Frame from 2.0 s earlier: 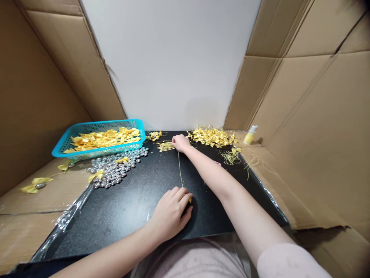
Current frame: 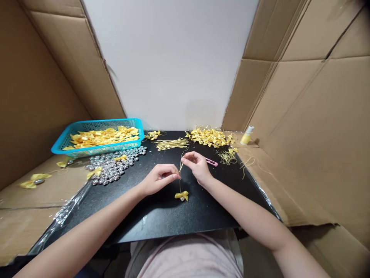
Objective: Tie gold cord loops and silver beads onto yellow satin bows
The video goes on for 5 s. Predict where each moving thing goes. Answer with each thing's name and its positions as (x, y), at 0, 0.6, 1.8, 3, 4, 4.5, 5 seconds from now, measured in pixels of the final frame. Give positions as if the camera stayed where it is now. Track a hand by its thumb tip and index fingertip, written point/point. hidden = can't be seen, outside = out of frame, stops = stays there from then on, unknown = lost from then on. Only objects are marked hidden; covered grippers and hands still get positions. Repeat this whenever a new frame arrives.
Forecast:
short gold cord piece: (181, 166) (174, 166) (175, 167) (176, 165) (175, 161) (171, 162) (175, 164)
left hand: (178, 175)/(179, 181) (171, 162)/(166, 173) (174, 165)/(174, 173) (173, 164)/(172, 165) (176, 167)/(177, 170) (176, 166)/(174, 170) (177, 168)/(174, 173)
right hand: (180, 160)/(184, 159) (178, 165)/(181, 164) (176, 170)/(174, 170) (179, 165)/(180, 168) (178, 166)/(177, 169) (176, 170)/(179, 161) (177, 167)/(176, 169)

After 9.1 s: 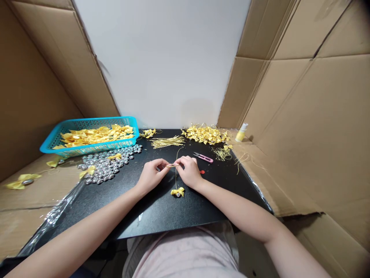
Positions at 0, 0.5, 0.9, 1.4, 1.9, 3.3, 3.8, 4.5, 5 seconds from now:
yellow satin bow with silver bead and thread: (177, 192) (177, 192) (177, 192) (177, 192) (177, 192) (177, 189) (178, 180) (177, 177) (177, 175)
short gold cord piece: (172, 164) (172, 165) (172, 165) (172, 165) (172, 165) (173, 166) (174, 161) (175, 174) (175, 172)
left hand: (172, 166)/(169, 169) (171, 165)/(169, 169) (172, 165)/(169, 168) (172, 165)/(170, 167) (171, 165)/(169, 168) (178, 192)/(170, 192) (181, 184)/(174, 184) (182, 178)/(179, 179) (182, 176)/(179, 176)
right hand: (175, 164)/(174, 167) (175, 164)/(175, 167) (175, 165)/(174, 168) (175, 163)/(175, 167) (176, 163)/(175, 167) (177, 163)/(177, 166) (176, 161)/(175, 164) (181, 174)/(180, 175) (182, 170)/(182, 175)

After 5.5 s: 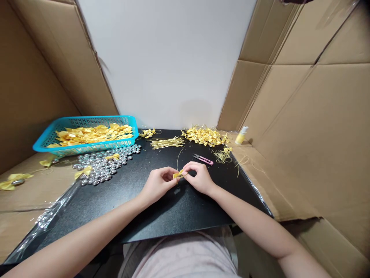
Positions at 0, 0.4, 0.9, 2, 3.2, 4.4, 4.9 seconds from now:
yellow satin bow with silver bead and thread: (178, 176) (177, 173) (178, 174) (175, 175) (145, 144) (147, 146) (152, 149)
short gold cord piece: (176, 175) (175, 173) (176, 174) (174, 175) (140, 143) (141, 143) (146, 146)
left hand: (182, 179)/(180, 178) (180, 176)/(178, 176) (181, 175)/(179, 176) (180, 177)/(176, 180) (145, 147)/(143, 149) (146, 149)/(144, 148) (152, 151)/(150, 149)
right hand: (183, 172)/(183, 177) (183, 172)/(182, 176) (184, 172)/(183, 177) (182, 175)/(177, 176) (183, 173)/(184, 180) (207, 145)/(211, 145) (211, 146)/(214, 148)

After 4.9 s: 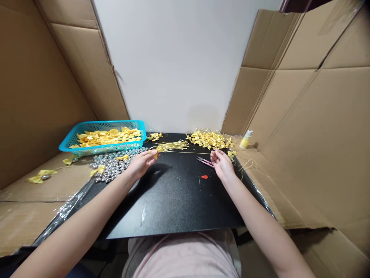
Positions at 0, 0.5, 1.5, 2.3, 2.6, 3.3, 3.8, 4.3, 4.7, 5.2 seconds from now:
yellow satin bow with silver bead and thread: (158, 151) (159, 150) (178, 168) (179, 168) (179, 169) (181, 149) (185, 117) stops
short gold cord piece: (153, 148) (154, 149) (173, 164) (173, 164) (174, 165) (174, 146) (173, 109) (167, 110) (166, 112) (170, 116)
left hand: (158, 153)/(156, 151) (161, 152)/(156, 152) (177, 170)/(174, 170) (178, 170)/(175, 171) (178, 171)/(175, 171) (180, 152)/(177, 151) (180, 121)/(180, 122) (177, 123)/(176, 124) (179, 122)/(173, 128) (178, 120)/(178, 124)
right hand: (214, 149)/(217, 151) (213, 150)/(216, 153) (184, 173)/(181, 172) (186, 173)/(183, 176) (187, 173)/(185, 176) (189, 153)/(187, 157) (194, 121)/(192, 126) (191, 122)/(188, 128) (193, 122)/(191, 127) (192, 122)/(191, 126)

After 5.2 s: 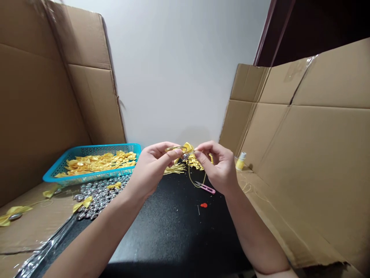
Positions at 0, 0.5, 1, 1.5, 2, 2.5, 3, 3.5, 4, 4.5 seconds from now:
yellow satin bow with silver bead and thread: (187, 149) (188, 149) (188, 155) (188, 154) (186, 150) (178, 141) (179, 145) (185, 147) stops
short gold cord piece: (175, 148) (177, 152) (182, 152) (183, 149) (176, 145) (167, 137) (169, 140) (175, 143) stops
left hand: (183, 151)/(181, 154) (184, 152)/(183, 154) (188, 154)/(187, 156) (191, 155)/(189, 156) (183, 148)/(182, 152) (178, 142)/(174, 144) (178, 143)/(176, 147) (181, 147)/(180, 151) stops
right hand: (195, 153)/(194, 156) (218, 156)/(217, 160) (194, 154)/(213, 159) (193, 154)/(213, 158) (217, 145)/(217, 157) (252, 128)/(253, 136) (226, 136)/(226, 140) (190, 153)/(188, 160) stops

